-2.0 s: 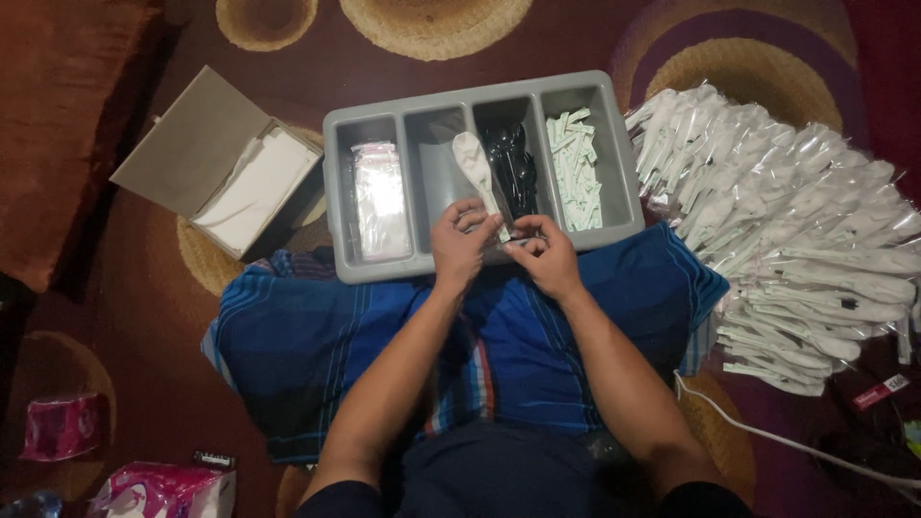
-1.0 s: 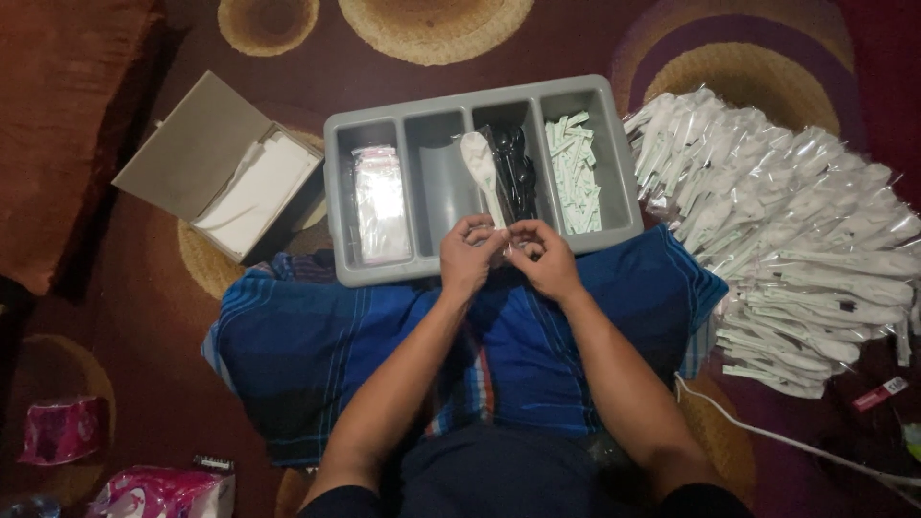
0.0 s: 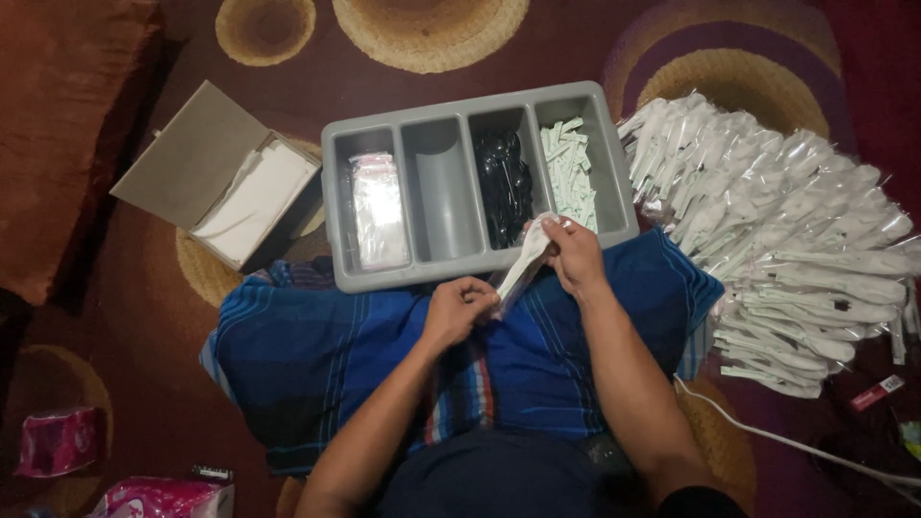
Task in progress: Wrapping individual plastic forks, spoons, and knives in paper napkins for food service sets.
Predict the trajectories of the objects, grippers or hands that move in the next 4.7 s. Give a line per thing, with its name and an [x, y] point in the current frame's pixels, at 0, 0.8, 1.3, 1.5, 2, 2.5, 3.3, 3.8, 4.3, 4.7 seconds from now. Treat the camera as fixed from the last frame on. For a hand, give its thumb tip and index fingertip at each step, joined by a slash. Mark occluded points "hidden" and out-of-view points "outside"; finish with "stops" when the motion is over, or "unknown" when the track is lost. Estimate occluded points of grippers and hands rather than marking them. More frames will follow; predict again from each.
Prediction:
napkin-wrapped cutlery in clear sleeve: [525, 256] [530, 248] [524, 259] [523, 258] [525, 258] [526, 257] [493, 227] [497, 230] [500, 230] [508, 227]
left hand: [495, 299]/[494, 296] [475, 280]/[471, 274] [500, 294]/[496, 285] [497, 295]/[494, 286] [507, 310]/[500, 294] [498, 307]/[494, 294] [485, 277]/[473, 268] [490, 284]/[478, 273] [490, 283]/[480, 274] [497, 283]/[487, 275]
right hand: [541, 216]/[543, 223] [565, 207]/[564, 211] [543, 216]/[543, 216] [546, 217]/[543, 219] [546, 214]/[540, 218] [552, 211]/[547, 215] [504, 272]/[496, 245] stops

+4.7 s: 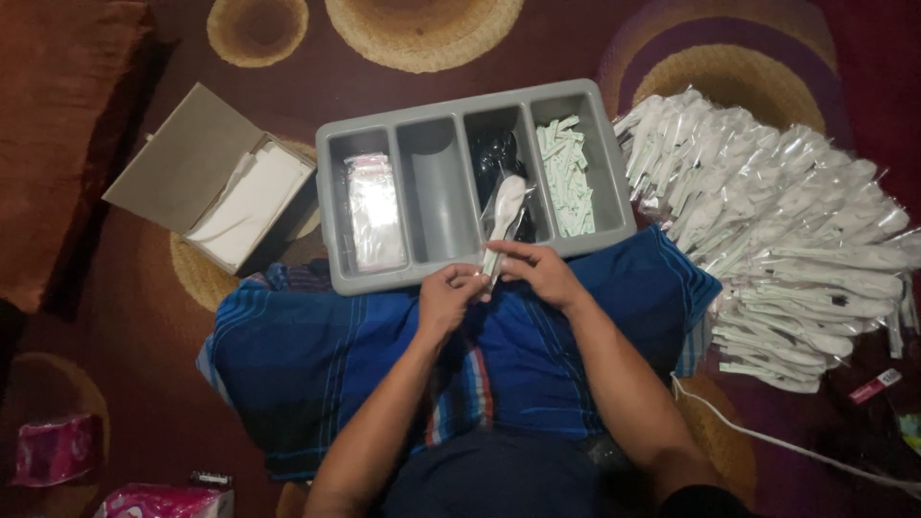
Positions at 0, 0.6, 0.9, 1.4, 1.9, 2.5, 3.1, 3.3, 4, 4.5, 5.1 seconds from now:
napkin-wrapped cutlery in clear sleeve: [502, 223] [702, 193] [884, 234] [917, 227] [880, 234] stops
left hand: [492, 280]/[482, 271] [517, 342]/[508, 342] [520, 340]/[507, 344] [520, 337]/[511, 346] [520, 333]/[504, 342] [437, 297]/[416, 307] [465, 293]/[412, 304] [456, 294]/[411, 303] [455, 295]/[411, 305] [458, 297]/[414, 306] [431, 296]/[419, 305]
right hand: [501, 263]/[492, 245] [690, 211]/[689, 192] [812, 270]/[828, 251] [853, 231]/[895, 209] [620, 287]/[631, 268] [526, 338]/[524, 305] [523, 334]/[521, 308] [522, 335]/[520, 307] [522, 332]/[518, 306] [468, 361]/[472, 314] [438, 315]/[462, 295]

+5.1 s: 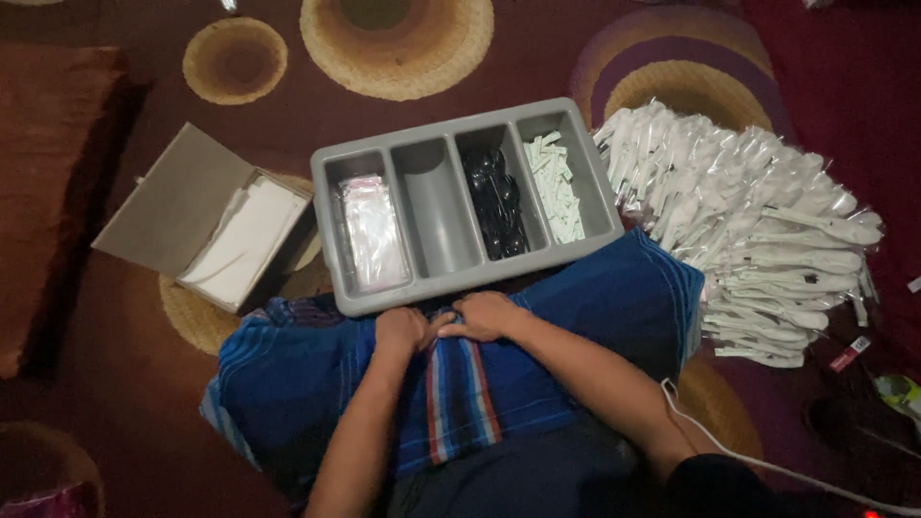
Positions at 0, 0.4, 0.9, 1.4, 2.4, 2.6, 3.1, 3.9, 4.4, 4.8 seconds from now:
left hand: [430, 313]/[417, 324] [421, 325]/[416, 337] [454, 354]/[419, 365] [453, 349]/[430, 330] [254, 257]/[244, 252] [234, 256]/[240, 260] [242, 257]/[242, 261] [233, 248]/[237, 252] [203, 256]/[203, 255] [200, 261]/[199, 251]
right hand: [437, 331]/[457, 312] [445, 334]/[468, 315] [454, 372]/[474, 351] [468, 350]/[460, 340] [454, 331]/[455, 326] stops

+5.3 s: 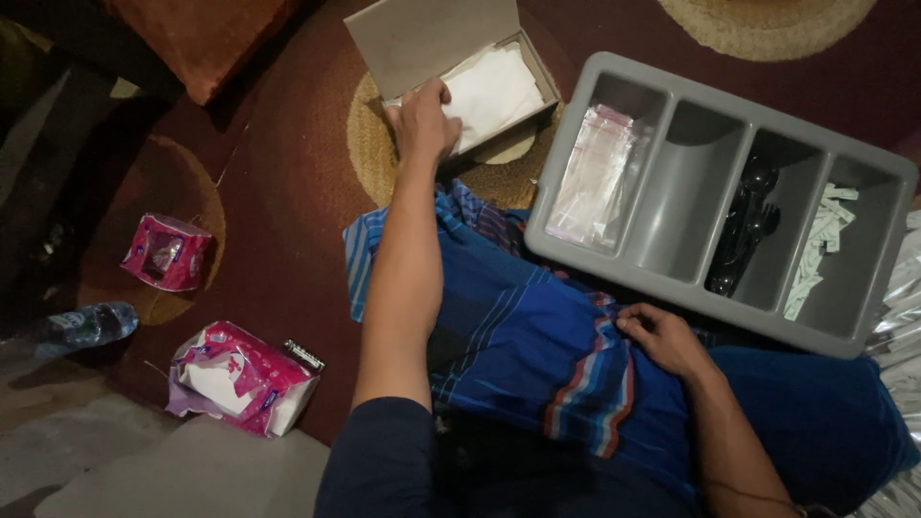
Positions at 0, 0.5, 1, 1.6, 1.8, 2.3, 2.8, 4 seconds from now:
white paper napkin: [478, 96] [478, 96] [478, 96] [493, 91] [495, 87] [489, 34] [569, 113] [745, 353]
left hand: [448, 126]/[446, 104] [434, 122]/[432, 112] [487, 84]/[490, 85] [513, 74]/[513, 73] [509, 74]/[510, 71] [493, 25]/[493, 16] [616, 129]/[617, 130] [820, 328]/[835, 314]
right hand: [622, 325]/[623, 321] [622, 324]/[623, 319] [626, 322]/[628, 316] [625, 316]/[623, 322] [624, 315]/[622, 321] [628, 318]/[625, 322] [625, 335]/[625, 324] [709, 344]/[702, 328]

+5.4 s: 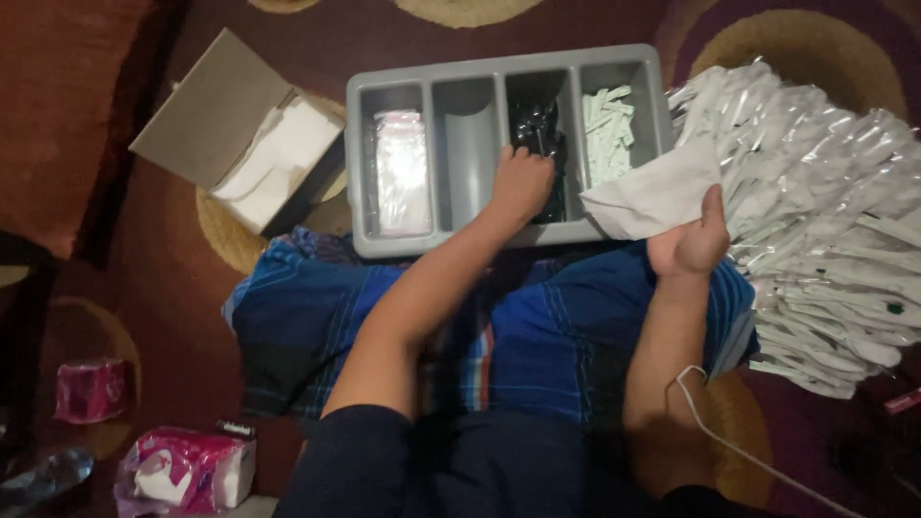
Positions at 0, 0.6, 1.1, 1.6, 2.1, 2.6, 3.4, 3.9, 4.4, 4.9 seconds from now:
white paper napkin: [655, 193] [649, 182] [648, 177] [634, 177] [624, 181] [623, 181] [594, 191] [587, 204] [582, 217] [578, 213]
black plastic spork: hidden hidden [540, 125] [577, 153] [609, 187] [603, 197] [582, 212] [575, 212] [573, 220] [575, 222]
left hand: [547, 173]/[541, 174] [538, 158]/[536, 162] [534, 149]/[524, 157] [550, 194]/[544, 173] [579, 227]/[573, 212] [577, 238]/[570, 224] [579, 237]/[571, 208] [571, 237]/[561, 210] [568, 249]/[563, 223] [567, 251]/[562, 226]
right hand: [720, 186]/[700, 158] [707, 172]/[686, 147] [706, 168]/[682, 145] [691, 170]/[665, 144] [626, 187]/[643, 156] [607, 183]/[632, 158] [572, 199]/[600, 178] [585, 184]/[595, 180] [617, 177]/[604, 173] [617, 179]/[600, 170]

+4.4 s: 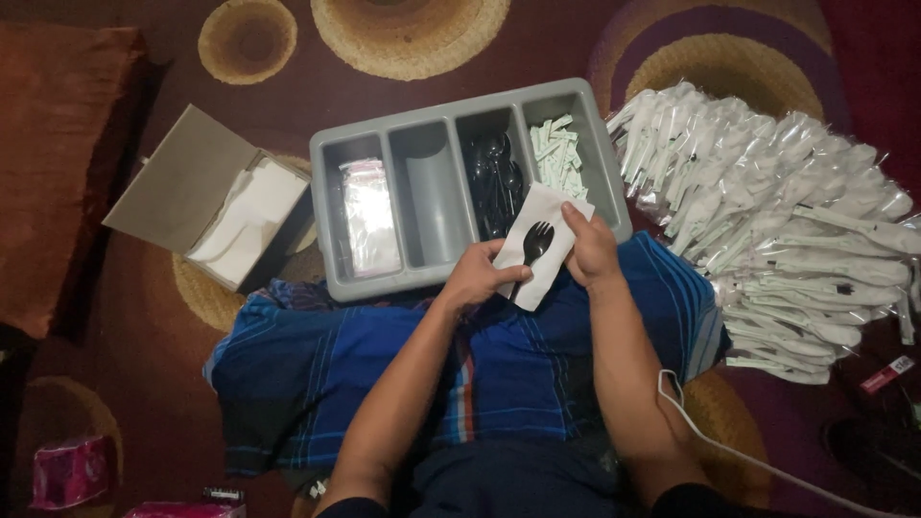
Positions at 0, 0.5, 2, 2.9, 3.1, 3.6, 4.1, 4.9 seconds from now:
white paper napkin: [541, 245] [537, 241] [514, 220] [524, 221] [523, 221] [528, 222] [525, 223] [533, 218]
black plastic spork: [534, 249] [536, 250] [512, 258] [519, 258] [518, 257] [521, 251] [521, 251] hidden
left hand: [531, 276]/[525, 253] [530, 279]/[523, 256] [516, 244]/[506, 234] [526, 252]/[513, 234] [528, 251]/[513, 224] [519, 234]/[504, 217] [513, 217]/[501, 203] [517, 220]/[522, 212]
right hand: [568, 204]/[557, 202] [568, 206]/[553, 200] [527, 251]/[519, 237] [526, 229]/[529, 229] [525, 229]/[528, 232] [520, 232]/[529, 231] [522, 234]/[529, 231] [519, 234]/[524, 238]

